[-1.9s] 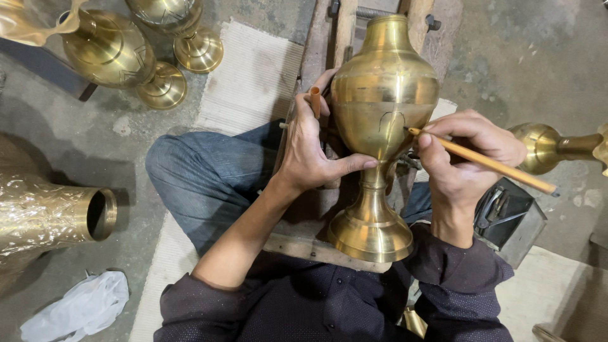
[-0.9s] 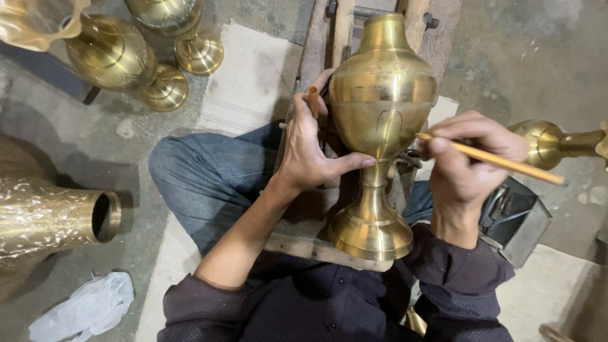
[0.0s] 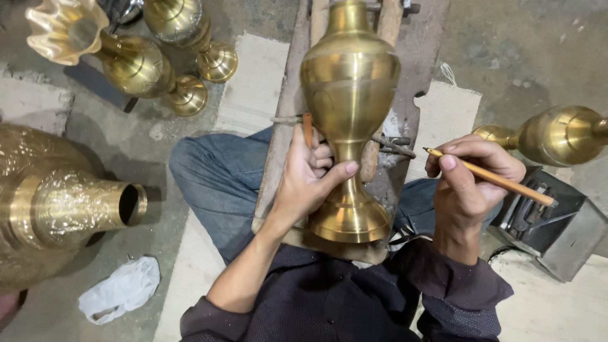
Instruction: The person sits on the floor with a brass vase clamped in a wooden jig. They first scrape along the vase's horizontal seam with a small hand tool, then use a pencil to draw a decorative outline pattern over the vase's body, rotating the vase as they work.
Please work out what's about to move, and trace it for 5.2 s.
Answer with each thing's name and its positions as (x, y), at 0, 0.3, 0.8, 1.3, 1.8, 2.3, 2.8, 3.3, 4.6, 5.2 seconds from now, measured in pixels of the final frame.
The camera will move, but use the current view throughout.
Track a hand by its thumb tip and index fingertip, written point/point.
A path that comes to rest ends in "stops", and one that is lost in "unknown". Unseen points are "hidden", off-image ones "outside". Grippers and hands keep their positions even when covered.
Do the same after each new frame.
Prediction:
plain brass vase without a flared rim: (350, 112) (358, 108) (374, 104) (378, 108) (378, 108) (380, 108) (382, 107) (384, 107) (398, 101) (399, 102)
long orange marker pen: (490, 177) (489, 174) (459, 126) (457, 138) (450, 146) (453, 149) (454, 150) (452, 154) (465, 155) (453, 166)
short orange pen cap: (308, 130) (321, 129) (339, 127) (351, 130) (347, 132) (348, 131) (350, 131) (353, 131) (368, 125) (370, 124)
left hand: (355, 166)/(329, 128) (365, 160)/(335, 133) (382, 161)/(346, 137) (388, 168)/(348, 135) (383, 168)/(347, 146) (389, 167)/(350, 146) (389, 164)/(351, 147) (389, 165)/(353, 146) (407, 162)/(366, 132) (405, 162)/(365, 140)
right hand: (448, 156)/(446, 156) (441, 153)/(442, 155) (395, 108)/(400, 103) (409, 112)/(414, 111) (403, 111)/(409, 114) (403, 113)/(411, 115) (406, 112)/(413, 112) (406, 116)/(413, 117) (416, 115)/(429, 117) (407, 123)/(417, 123)

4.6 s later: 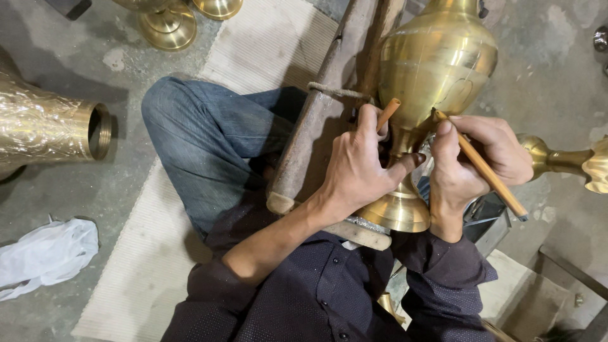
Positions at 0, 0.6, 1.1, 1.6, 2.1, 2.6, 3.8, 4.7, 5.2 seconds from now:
plain brass vase without a flared rim: (426, 98) (426, 99) (426, 99) (425, 97) (397, 92) (396, 92) (388, 89) (380, 89) (373, 89)
long orange marker pen: (480, 163) (470, 171) (468, 172) (474, 168) (505, 119) (497, 108) (485, 122) (465, 122) (464, 123)
short orange pen cap: (388, 114) (389, 113) (390, 113) (387, 113) (356, 105) (353, 102) (342, 101) (330, 102) (321, 100)
left hand: (418, 158)/(383, 120) (414, 158)/(381, 128) (417, 160)/(382, 129) (407, 155)/(379, 127) (385, 144)/(358, 112) (386, 143)/(352, 111) (378, 144)/(348, 104) (365, 144)/(342, 112) (357, 143)/(332, 112)
right hand: (445, 117)/(454, 121) (435, 122)/(445, 124) (434, 123)/(442, 125) (447, 125)/(447, 122) (455, 102)/(456, 95) (440, 84)/(447, 80) (433, 97)/(437, 91) (416, 94)/(420, 89) (407, 102)/(413, 96)

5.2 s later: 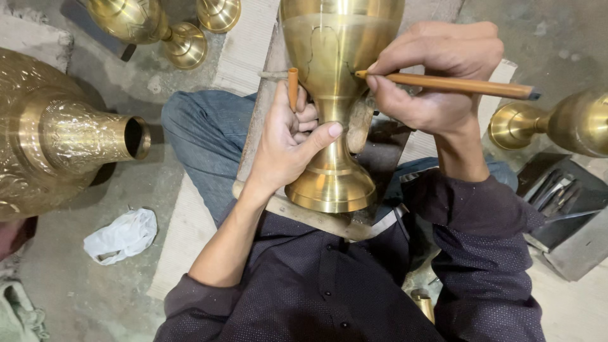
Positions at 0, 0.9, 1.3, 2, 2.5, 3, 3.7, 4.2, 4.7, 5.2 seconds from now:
plain brass vase without a flared rim: (337, 66) (325, 68) (330, 70) (351, 74) (342, 77) (334, 86) (337, 86) (338, 88) stops
long orange marker pen: (447, 84) (436, 89) (449, 92) (460, 220) (468, 179) (428, 125) (423, 124) (418, 128) (420, 129) (420, 133)
short orange pen cap: (294, 88) (277, 92) (285, 93) outside outside outside outside stops
left hand: (338, 127)/(311, 99) (325, 129)/(298, 99) (325, 132)/(301, 85) outside outside outside outside outside outside outside
right hand: (369, 72)/(376, 64) (358, 83)/(365, 75) (383, 89)/(383, 81) (455, 202)/(435, 183) (493, 173)/(438, 146) (410, 100)/(410, 89) (403, 92)/(404, 85) (395, 94)/(391, 91) (395, 99)/(391, 96) (393, 103)/(391, 100)

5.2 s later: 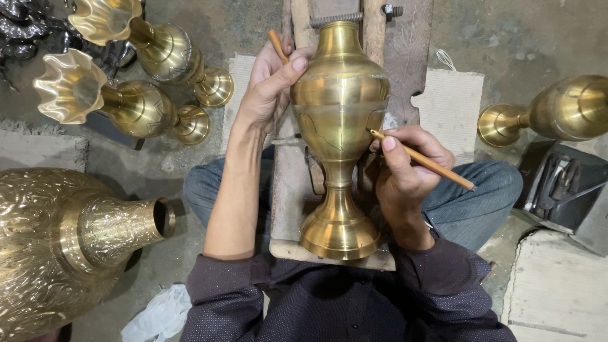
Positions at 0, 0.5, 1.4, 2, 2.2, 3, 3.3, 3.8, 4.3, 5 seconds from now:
plain brass vase without a flared rim: (339, 132) (341, 132) (342, 132) (342, 132) (343, 131) (346, 131) (346, 131) (345, 131) (341, 126) (379, 141)
long orange marker pen: (421, 159) (420, 163) (416, 168) (416, 167) (417, 168) (412, 179) (407, 181) (420, 181) (430, 267) (578, 220)
short orange pen cap: (278, 47) (278, 46) (279, 45) (280, 45) (280, 45) (282, 44) (282, 44) (282, 43) outside (191, 122)
left hand: (306, 55)/(302, 29) (308, 55)/(304, 27) (310, 54)/(304, 27) (311, 51)/(306, 23) (313, 50)/(307, 21) (319, 46)/(308, 23) (320, 47)/(308, 24) (319, 47)/(309, 19) outside (243, 131)/(211, 106)
right hand: (389, 138)/(386, 136) (387, 142)/(385, 139) (382, 145)/(385, 142) (382, 144)/(385, 140) (383, 146)/(385, 143) (374, 153)/(379, 151) (370, 155)/(375, 153) (384, 159)/(384, 153) (393, 232)/(392, 223) (509, 190)/(536, 193)

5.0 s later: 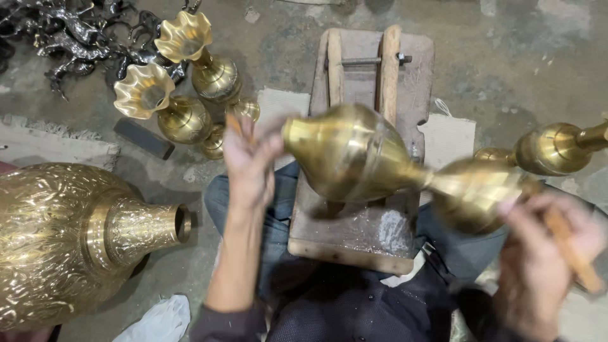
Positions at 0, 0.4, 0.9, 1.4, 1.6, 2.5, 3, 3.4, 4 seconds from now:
plain brass vase without a flared rim: (389, 163) (387, 141) (372, 147) (373, 145) (375, 148) (382, 151) stops
long orange marker pen: (565, 239) (499, 26) (397, 36) (539, 149) (483, 203) (475, 203) stops
short orange pen cap: (237, 128) (314, 223) (338, 221) hidden hidden hidden hidden hidden hidden
left hand: (280, 138)/(252, 120) (357, 241)/(328, 226) (379, 239)/(368, 222) (382, 241)/(372, 213) (386, 246)/(374, 217) (395, 251)/(385, 219) stops
right hand: (504, 213)/(527, 215) (433, 36)/(441, 28) (366, 51)/(361, 43) (473, 128)/(445, 130) (431, 188)/(426, 187) (417, 192)/(416, 182) stops

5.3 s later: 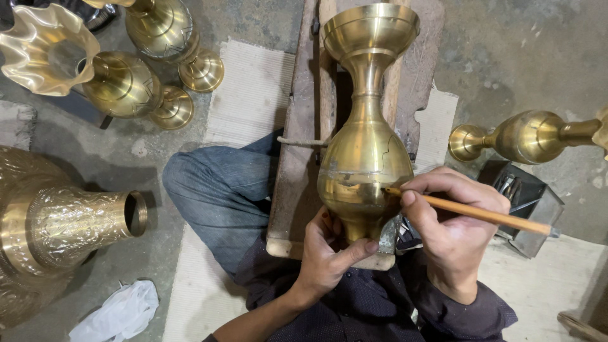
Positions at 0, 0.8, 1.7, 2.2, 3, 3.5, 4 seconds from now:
long orange marker pen: (471, 211) (472, 186) (473, 194) (471, 201) (464, 176) (468, 180) (469, 184)
right hand: (409, 192)/(409, 183) (409, 182)/(410, 173) (410, 186)/(405, 177) (408, 190)/(405, 185) (400, 174)/(396, 165) (406, 176)/(403, 167) (407, 179)/(404, 171)

